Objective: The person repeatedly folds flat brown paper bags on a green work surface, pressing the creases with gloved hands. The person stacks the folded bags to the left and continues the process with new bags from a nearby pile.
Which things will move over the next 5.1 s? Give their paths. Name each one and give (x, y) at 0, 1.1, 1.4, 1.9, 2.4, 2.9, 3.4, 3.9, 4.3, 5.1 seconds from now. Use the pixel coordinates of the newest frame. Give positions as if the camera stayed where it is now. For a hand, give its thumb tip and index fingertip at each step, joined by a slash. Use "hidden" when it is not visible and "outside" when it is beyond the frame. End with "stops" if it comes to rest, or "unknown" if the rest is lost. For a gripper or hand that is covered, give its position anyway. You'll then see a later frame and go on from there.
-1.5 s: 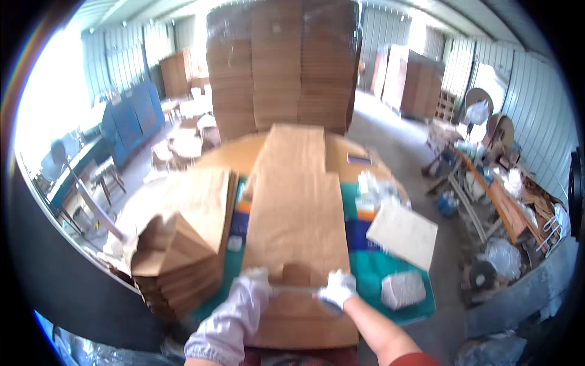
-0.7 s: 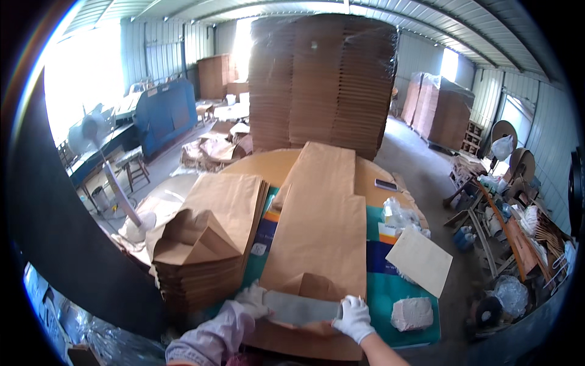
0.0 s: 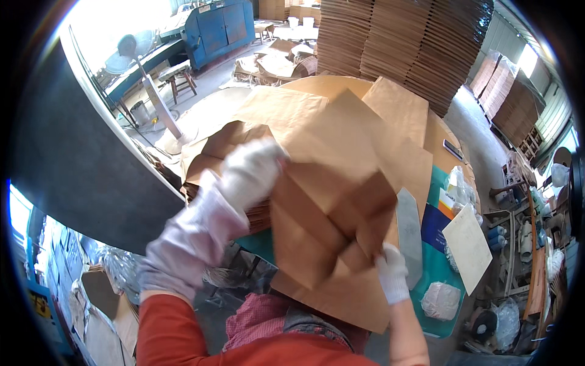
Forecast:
brown paper bag: (331, 188) (267, 132) stops
brown paper bag: (375, 274) (375, 274) (375, 274) (375, 274) (375, 274) (361, 221) (361, 200) (364, 198) (369, 193) (376, 193)
left hand: (276, 160)/(281, 158) (285, 233)/(302, 222) (302, 233)/(313, 221) (303, 230)/(316, 217) (291, 236)/(304, 223) (276, 232)/(295, 224) (291, 221)/(285, 222) (296, 218)/(288, 219) (336, 263)/(363, 236) (332, 231)/(344, 207)
right hand: (376, 255)/(380, 246) (381, 269)/(396, 263) (389, 265)/(387, 268) (397, 269)/(397, 270) (394, 272)/(393, 277) (383, 285)/(385, 284) (390, 270)/(397, 278) (362, 264)/(376, 243) (335, 243)/(349, 223) (374, 282)/(385, 268)

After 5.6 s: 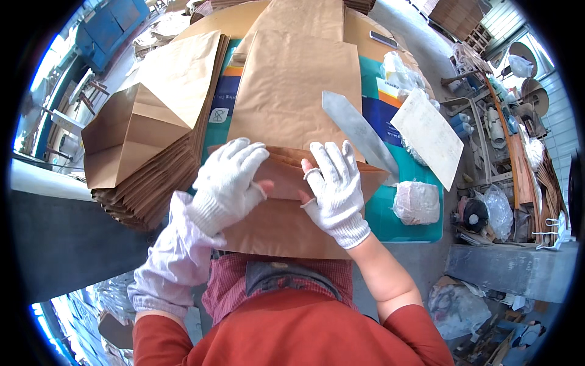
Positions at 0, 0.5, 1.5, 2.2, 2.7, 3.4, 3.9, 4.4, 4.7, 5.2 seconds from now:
gray metal template plate: (360, 135) (360, 135) (360, 135) (360, 135) (360, 135) (290, 202) (283, 197) stops
brown paper bag: (296, 114) (308, 141) (298, 135) (296, 133) (291, 131) (288, 132) (282, 130) (305, 130) (304, 131) (293, 129)
left hand: (261, 183)/(266, 152) (263, 204)/(266, 196) (297, 175)/(299, 149) (249, 205)/(246, 174) (259, 213)/(252, 176) (243, 212)/(224, 183) (248, 228)/(247, 202) (240, 228)/(246, 204) (238, 228)/(245, 205) (248, 217)/(255, 205)
right hand: (306, 194)/(307, 166) (392, 216)/(373, 191) (322, 209)/(333, 182) (303, 195)/(314, 164) (341, 162)/(350, 146) (328, 190)/(332, 187) (316, 183)/(319, 177) (289, 218)/(292, 185) (287, 218)/(290, 186) (325, 224)/(322, 217)

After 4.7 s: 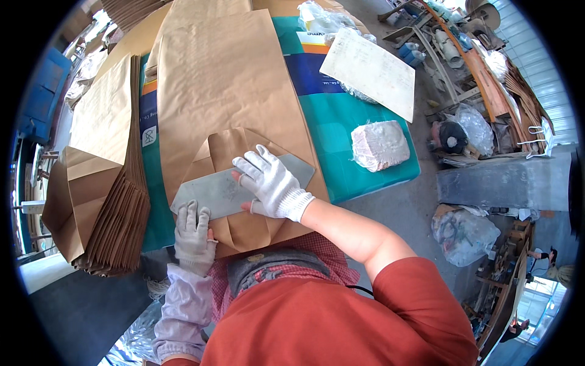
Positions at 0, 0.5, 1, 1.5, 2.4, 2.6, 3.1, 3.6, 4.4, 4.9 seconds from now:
gray metal template plate: (240, 188) (238, 185) (242, 167) (244, 183) (265, 104) (283, 102) stops
brown paper bag: (230, 114) (218, 117) (221, 112) (223, 110) (216, 123) (177, 130) (78, 157) (91, 150) stops
brown paper bag: hidden hidden (256, 233) (256, 233) (256, 233) (256, 233) (256, 233) (256, 233) (234, 135) (218, 106)
left hand: (206, 234)/(203, 210) (212, 219)/(213, 205) (214, 185)/(191, 158) (237, 212)/(235, 175) (178, 198)/(178, 195) (113, 175)/(117, 166) (62, 219)/(61, 221) (59, 259)/(47, 245) (189, 200)/(183, 181) (172, 205)/(173, 200)
right hand: (247, 206)/(237, 174) (287, 198)/(280, 193) (268, 171)/(284, 137) (268, 201)/(255, 173) (301, 151)/(303, 135) (263, 157)/(265, 152) (126, 178)/(124, 175) (256, 183)/(256, 155) (321, 156)/(321, 147) (308, 156)/(313, 153)

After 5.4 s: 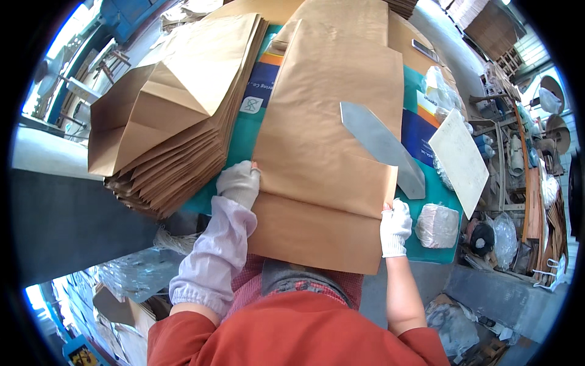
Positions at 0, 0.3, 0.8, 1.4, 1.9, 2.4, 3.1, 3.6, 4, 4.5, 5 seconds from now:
gray metal template plate: (384, 146) (384, 146) (384, 146) (384, 146) (384, 146) (384, 146) (384, 146) (384, 146) (384, 146) (384, 146) (318, 189)
brown paper bag: (331, 124) (333, 122) (332, 121) (339, 120) (342, 125) (338, 149) (333, 138) (338, 140) (333, 138) (328, 134) (332, 131)
left hand: (256, 166)/(248, 173) (256, 163)/(248, 169) (296, 201)/(306, 163) (307, 168)/(304, 143) (303, 176)/(305, 153) (292, 235)/(290, 222) (330, 206)/(337, 184) (322, 187)/(323, 171) (277, 206)/(276, 171) (284, 213)/(282, 173) (305, 206)/(298, 167)
right hand: (384, 206)/(393, 202) (354, 203)/(366, 179) (333, 201)/(343, 169) (369, 224)/(381, 206) (336, 215)/(345, 200) (409, 232)/(383, 207) (349, 220)/(366, 193) (348, 218)/(364, 192) (330, 200)/(347, 171) (369, 173)/(385, 158) (377, 184)/(381, 183)

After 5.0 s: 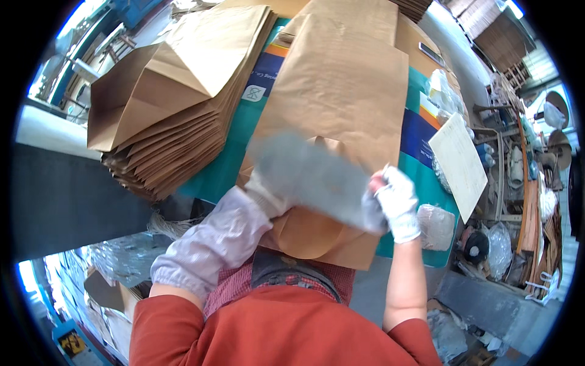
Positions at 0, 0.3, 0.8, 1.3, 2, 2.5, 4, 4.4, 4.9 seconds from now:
gray metal template plate: (315, 181) (311, 196) (308, 192) (311, 196) (307, 187) (316, 175) (394, 153) stops
brown paper bag: (334, 124) (330, 121) (332, 123) (340, 127) (330, 123) (334, 118) (236, 54) (200, 70) (199, 65)
left hand: (301, 197)/(296, 157) (258, 210)/(259, 181) (267, 214)/(272, 189) (252, 214)/(265, 192) (272, 203)/(271, 192) (285, 176)/(281, 150) (136, 33)/(143, 29) (122, 115)/(124, 114) (132, 150)/(128, 124)
right hand: (375, 180)/(379, 179) (350, 190)/(355, 188) (344, 186)/(349, 182) (307, 214)/(317, 182) (342, 226)/(350, 218) (343, 193)/(363, 179) (311, 124)/(312, 108) (217, 119)/(217, 113) (355, 214)/(374, 195)

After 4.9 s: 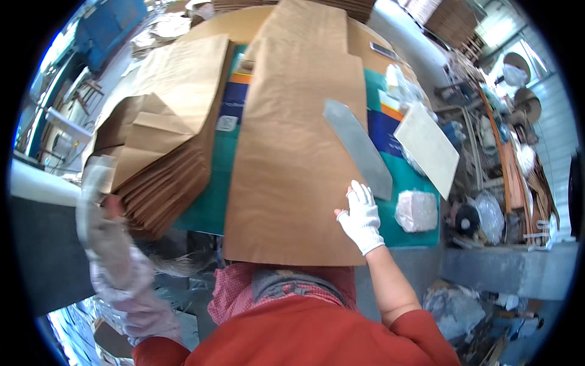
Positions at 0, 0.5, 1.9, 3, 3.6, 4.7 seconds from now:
brown paper bag: (297, 151) (297, 151) (302, 129) (304, 129) (302, 126) (310, 148)
left hand: (124, 194)/(117, 170) (246, 198)/(251, 179) (227, 192)/(225, 193) (290, 200)/(304, 170) (288, 173)/(283, 147) (273, 226)/(272, 217)
right hand: (338, 211)/(350, 190) (366, 201)/(366, 203) (360, 201)/(364, 204) (289, 198)/(293, 168) (354, 190)/(361, 173) (397, 218)/(368, 199)

